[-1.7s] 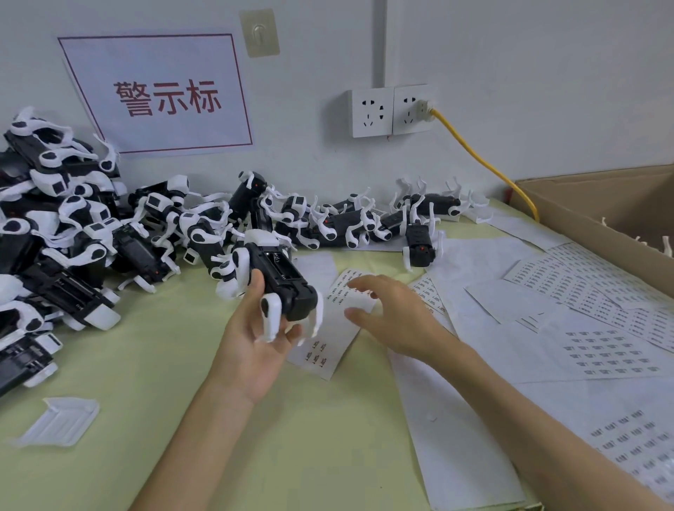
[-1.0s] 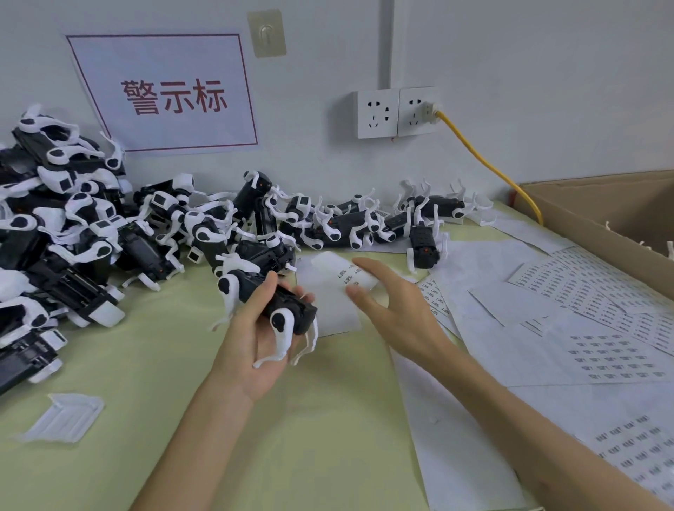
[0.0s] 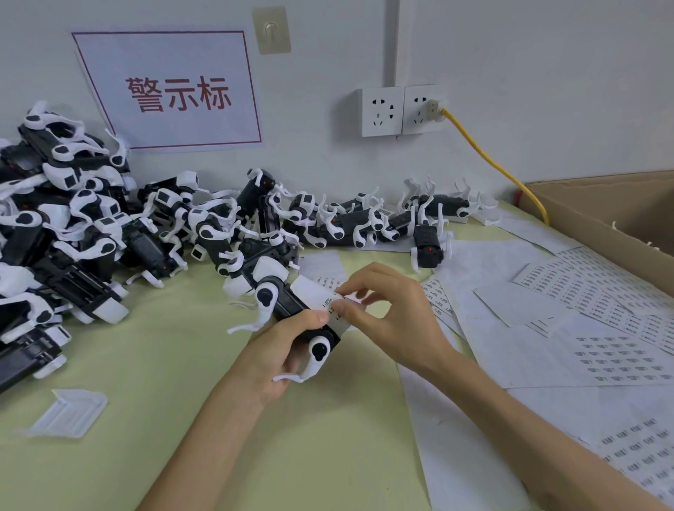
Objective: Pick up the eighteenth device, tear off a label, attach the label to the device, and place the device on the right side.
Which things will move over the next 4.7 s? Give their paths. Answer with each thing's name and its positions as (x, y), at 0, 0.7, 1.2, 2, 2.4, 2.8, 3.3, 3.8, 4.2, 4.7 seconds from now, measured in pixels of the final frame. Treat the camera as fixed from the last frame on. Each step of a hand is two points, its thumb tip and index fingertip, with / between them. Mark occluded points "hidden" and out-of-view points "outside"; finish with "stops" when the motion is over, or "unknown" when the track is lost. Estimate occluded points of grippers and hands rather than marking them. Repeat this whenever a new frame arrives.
black and white robot dog toy: (294, 312) (295, 314) (292, 313) (292, 312) (293, 312) (267, 305) (263, 296) (286, 303) (290, 306) (292, 306)
small white label sheet: (321, 299) (325, 300) (330, 297) (318, 285) (317, 287) (296, 280) (325, 281) stops
left hand: (329, 317)/(334, 300) (327, 318)/(334, 302) (328, 322)/(337, 297) (326, 309)/(330, 294) (328, 312)/(329, 299) (299, 298)/(296, 301) (303, 291)/(293, 291) (322, 306)/(305, 298) (329, 313)/(312, 301) (328, 306)/(312, 301)
right hand: (335, 301)/(336, 296) (337, 312)/(334, 318) (347, 303)/(336, 306) (337, 306)/(338, 296) (339, 305)/(339, 302) (332, 313)/(335, 314) (349, 290)/(350, 263) (351, 289)/(349, 267) (355, 290)/(344, 274) (351, 299)/(353, 298)

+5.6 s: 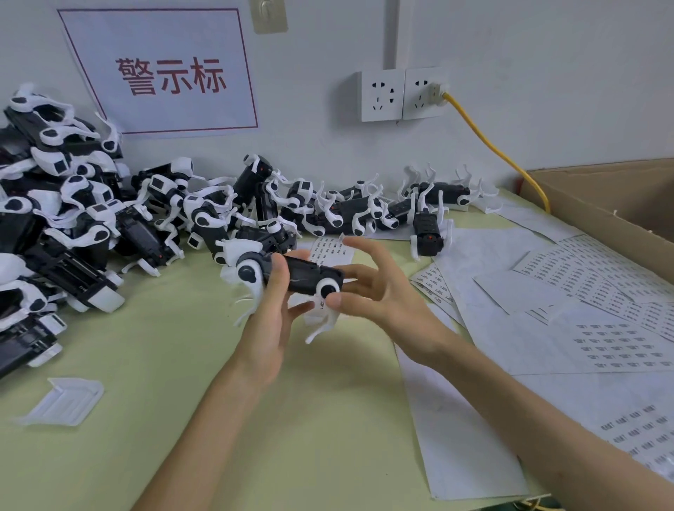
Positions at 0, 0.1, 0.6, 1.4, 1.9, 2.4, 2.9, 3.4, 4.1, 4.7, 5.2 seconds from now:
black and white robot dog toy: (292, 275) (300, 262) (346, 277) (322, 295) (329, 299) (329, 300) (329, 301) (329, 301) (329, 302) (330, 303) (336, 303)
left hand: (286, 253)/(316, 254) (331, 282)/(326, 248) (335, 312)/(328, 299) (310, 271)/(341, 272) (322, 276)/(338, 277) (325, 281)/(337, 277) (324, 284)/(336, 280) (329, 278)/(337, 279) (324, 280)/(341, 272) (339, 287)/(345, 266) (337, 286)/(356, 268)
right hand: (327, 298)/(340, 241) (347, 275)/(354, 233) (383, 237)/(363, 244) (348, 275)/(350, 282) (345, 273)/(347, 282) (343, 274)/(348, 283) (343, 275)/(348, 282) (343, 276)/(349, 281) (343, 275)/(350, 288) (344, 280)/(333, 284) (345, 274)/(325, 287)

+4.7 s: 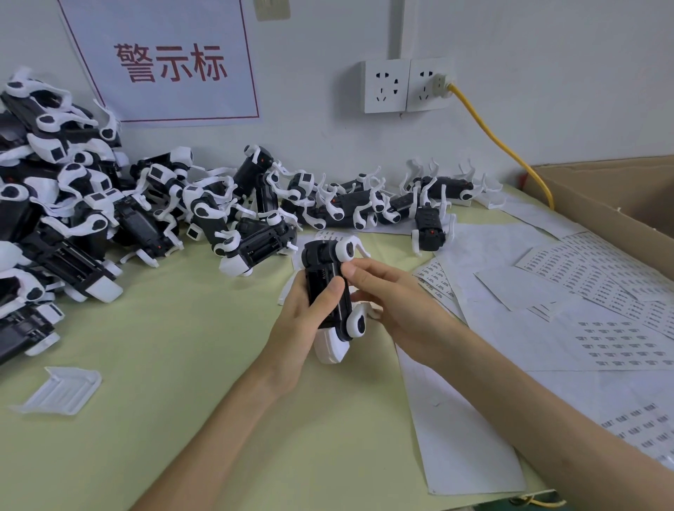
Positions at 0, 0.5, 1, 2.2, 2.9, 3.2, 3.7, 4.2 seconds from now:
black and white robot dog toy: (330, 296) (336, 296) (330, 297) (333, 296) (330, 295) (325, 305) (336, 319) (491, 191)
left hand: (339, 280)/(346, 259) (337, 279)/(357, 261) (330, 269)/(360, 264) (347, 280)/(351, 270) (337, 276)/(350, 280) (331, 266)/(359, 292) (319, 259)/(363, 301) (270, 261)/(297, 273)
right hand: (344, 273)/(333, 277) (346, 267)/(326, 280) (341, 275)/(320, 275) (349, 275)/(355, 278) (346, 277)/(347, 271) (372, 245)/(353, 236) (381, 302)/(357, 301) (510, 208)/(480, 203)

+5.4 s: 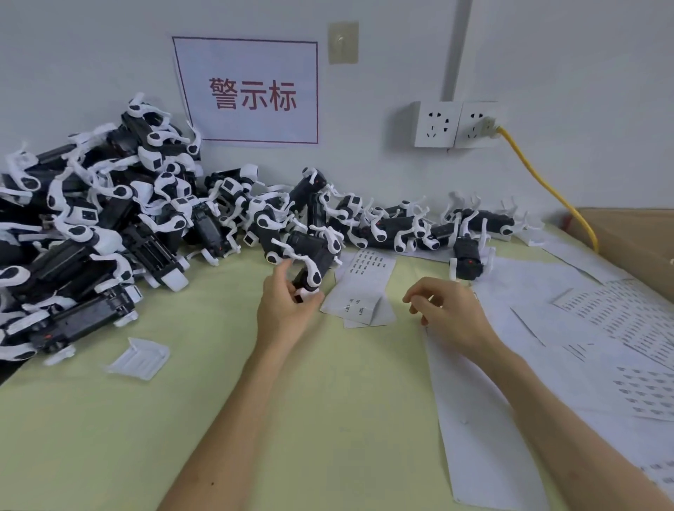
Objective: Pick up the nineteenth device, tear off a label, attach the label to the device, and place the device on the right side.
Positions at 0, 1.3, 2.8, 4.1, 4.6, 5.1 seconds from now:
black and white robot dog toy: (307, 256) (372, 302) (416, 263) hidden hidden hidden
black and white robot dog toy: (392, 229) (392, 229) (392, 229) (392, 229) (397, 225) (412, 181)
left hand: (318, 292)/(303, 264) (329, 267)/(339, 304) (353, 292)/(359, 290) (365, 318)/(371, 313) stops
right hand: (418, 299)/(406, 306) (375, 327)/(375, 277) (437, 251)/(413, 266) (438, 226)/(434, 206) (429, 228)/(413, 217) (433, 198)/(429, 196)

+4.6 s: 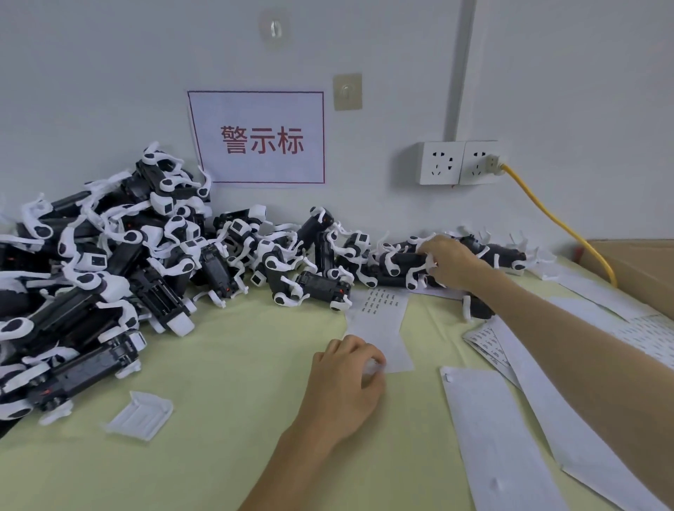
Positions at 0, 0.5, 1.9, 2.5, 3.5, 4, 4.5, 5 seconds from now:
small white label sheet: (375, 321) (375, 321) (375, 321) (375, 321) (375, 321) (375, 321) (375, 321) (392, 333)
black and white robot dog toy: (408, 262) (424, 221) (385, 343) (414, 297) (406, 355) (411, 362) (363, 329) (330, 316)
left hand: (381, 363)/(387, 360) (384, 364)/(387, 357) (335, 306)/(372, 334) (365, 317)/(391, 319) (402, 346)/(416, 334) (409, 356)/(417, 354) (356, 316)/(375, 317) (345, 317)/(346, 312)
right hand: (440, 265)/(423, 254) (443, 236)/(440, 234) (405, 319)/(381, 343) (404, 319)/(393, 302) (389, 336)/(400, 344) (397, 326)/(408, 344) (392, 339)/(372, 317) (384, 359)/(386, 320)

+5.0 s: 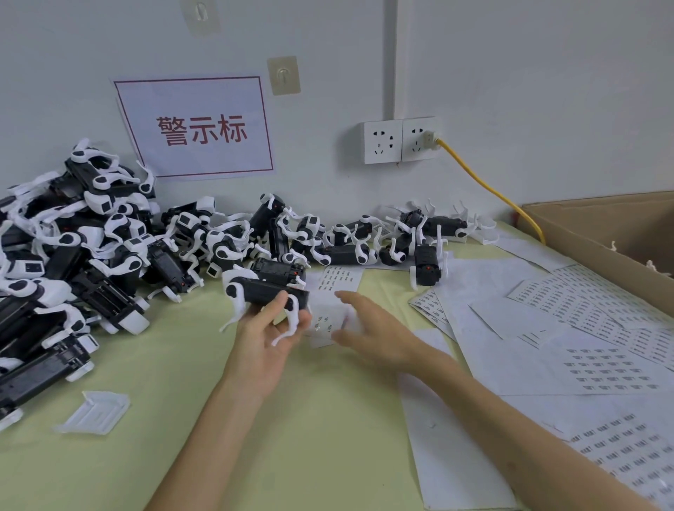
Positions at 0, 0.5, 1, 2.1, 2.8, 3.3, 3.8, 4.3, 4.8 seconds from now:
small white label sheet: (331, 303) (333, 318) (336, 315) (327, 302) (319, 309) (306, 300) (291, 301) (296, 297) (300, 297)
black and white robot dog toy: (265, 293) (251, 289) (263, 295) (322, 326) (324, 328) (296, 310) (277, 303) (285, 304) (288, 306)
left hand: (289, 295)/(293, 291) (265, 282)/(279, 286) (282, 283)/(285, 288) (340, 326)/(345, 314) (342, 327)/(349, 307) (316, 306)/(316, 290) (284, 287)/(302, 285) (286, 289)/(309, 287) (288, 291)/(313, 289)
right hand: (333, 330)/(335, 295) (343, 336)/(333, 324) (328, 343)/(331, 312) (341, 306)/(341, 302) (345, 307)/(348, 308) (352, 295)/(355, 295) (349, 295)/(340, 285) (346, 305)/(331, 293) (346, 301)/(334, 289)

